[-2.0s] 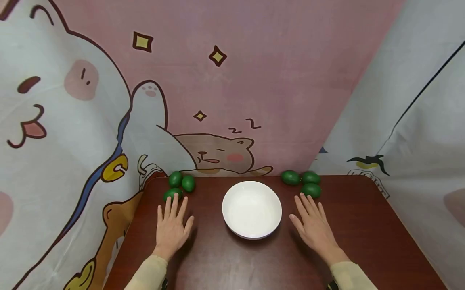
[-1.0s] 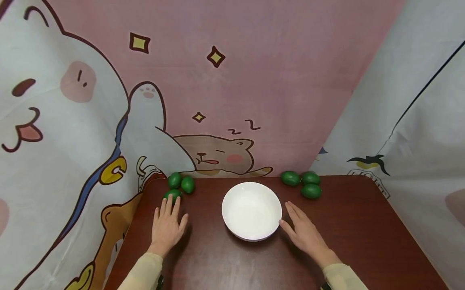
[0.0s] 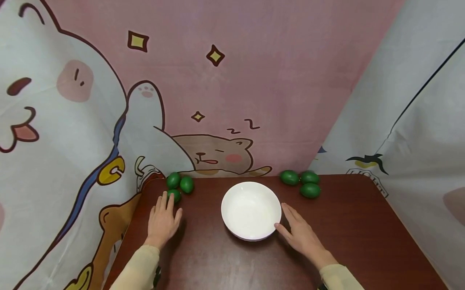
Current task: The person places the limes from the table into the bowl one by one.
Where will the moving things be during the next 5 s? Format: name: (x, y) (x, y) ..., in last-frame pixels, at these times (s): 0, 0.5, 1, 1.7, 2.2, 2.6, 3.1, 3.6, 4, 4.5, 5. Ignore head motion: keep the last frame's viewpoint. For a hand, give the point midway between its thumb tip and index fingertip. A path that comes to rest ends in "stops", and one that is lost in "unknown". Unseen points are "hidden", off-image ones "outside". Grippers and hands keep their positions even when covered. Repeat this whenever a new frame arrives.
green lime: (173, 197) (173, 197) (173, 197) (173, 197) (173, 197) (174, 196) (173, 197) (175, 200) (179, 203) (182, 206) (185, 209)
left hand: (181, 202) (180, 198) (179, 196) (180, 195) (179, 196) (179, 197) (178, 199) (180, 200) (182, 203) (187, 207) (189, 210)

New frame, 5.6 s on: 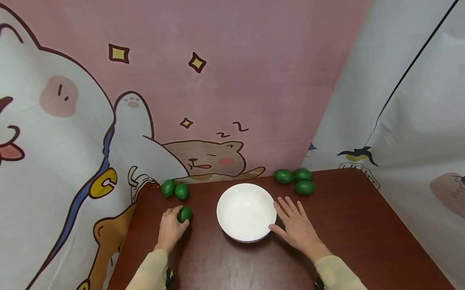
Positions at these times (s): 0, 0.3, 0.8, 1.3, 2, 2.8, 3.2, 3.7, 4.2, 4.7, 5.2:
green lime: (185, 214) (187, 211) (191, 208) (196, 204) (203, 203) (212, 205) (216, 205) (221, 209) (225, 210) (228, 213) (232, 214)
left hand: (190, 213) (193, 211) (198, 206) (203, 203) (210, 202) (219, 204) (224, 205) (229, 208) (234, 211) (236, 213) (240, 216)

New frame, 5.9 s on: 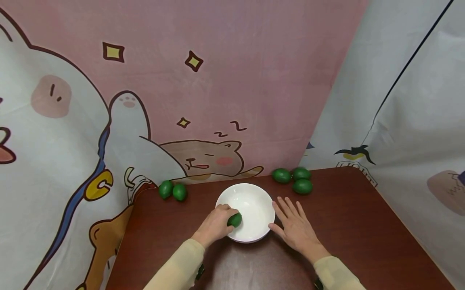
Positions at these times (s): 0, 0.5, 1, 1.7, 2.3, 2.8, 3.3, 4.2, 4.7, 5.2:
left hand: (241, 221) (241, 222) (241, 223) (240, 217) (226, 206) (210, 199) (199, 195) (190, 193) stops

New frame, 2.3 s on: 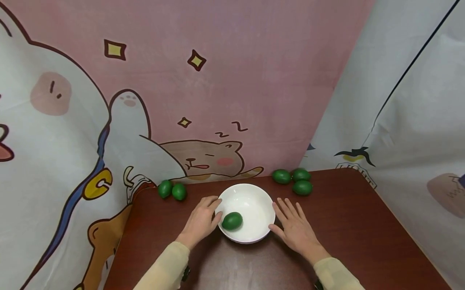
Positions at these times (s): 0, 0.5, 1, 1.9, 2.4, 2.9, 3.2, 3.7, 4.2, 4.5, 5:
green lime: (179, 192) (179, 192) (179, 192) (179, 192) (179, 192) (179, 192) (180, 192) (180, 192) (183, 195) (184, 198) (186, 202)
left hand: (227, 207) (210, 199) (199, 195) (190, 193) (188, 192) (187, 193) (188, 192) (188, 192) (191, 196) (191, 198) (192, 202)

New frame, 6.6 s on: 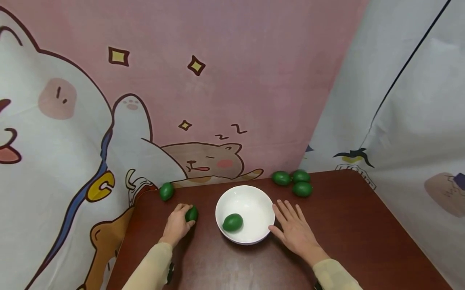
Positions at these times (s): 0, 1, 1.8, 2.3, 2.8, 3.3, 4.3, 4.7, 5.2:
green lime: (190, 214) (195, 210) (208, 203) (214, 202) (219, 202) (223, 201) (231, 203) stops
left hand: (199, 214) (204, 209) (216, 203) (222, 202) (228, 203) (232, 202) (238, 206) stops

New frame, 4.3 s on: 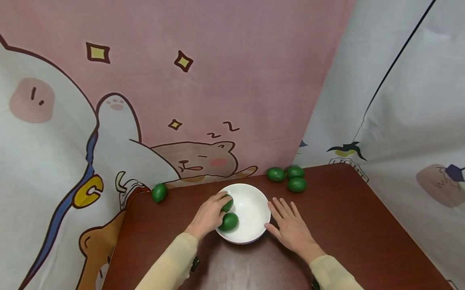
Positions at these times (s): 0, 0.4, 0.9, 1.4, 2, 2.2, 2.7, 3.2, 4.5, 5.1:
green lime: (225, 203) (226, 204) (227, 206) (233, 208) stops
left hand: (233, 206) (234, 206) (234, 208) (233, 210) (233, 208) (231, 208) (224, 208) (217, 208) (197, 206) (190, 202)

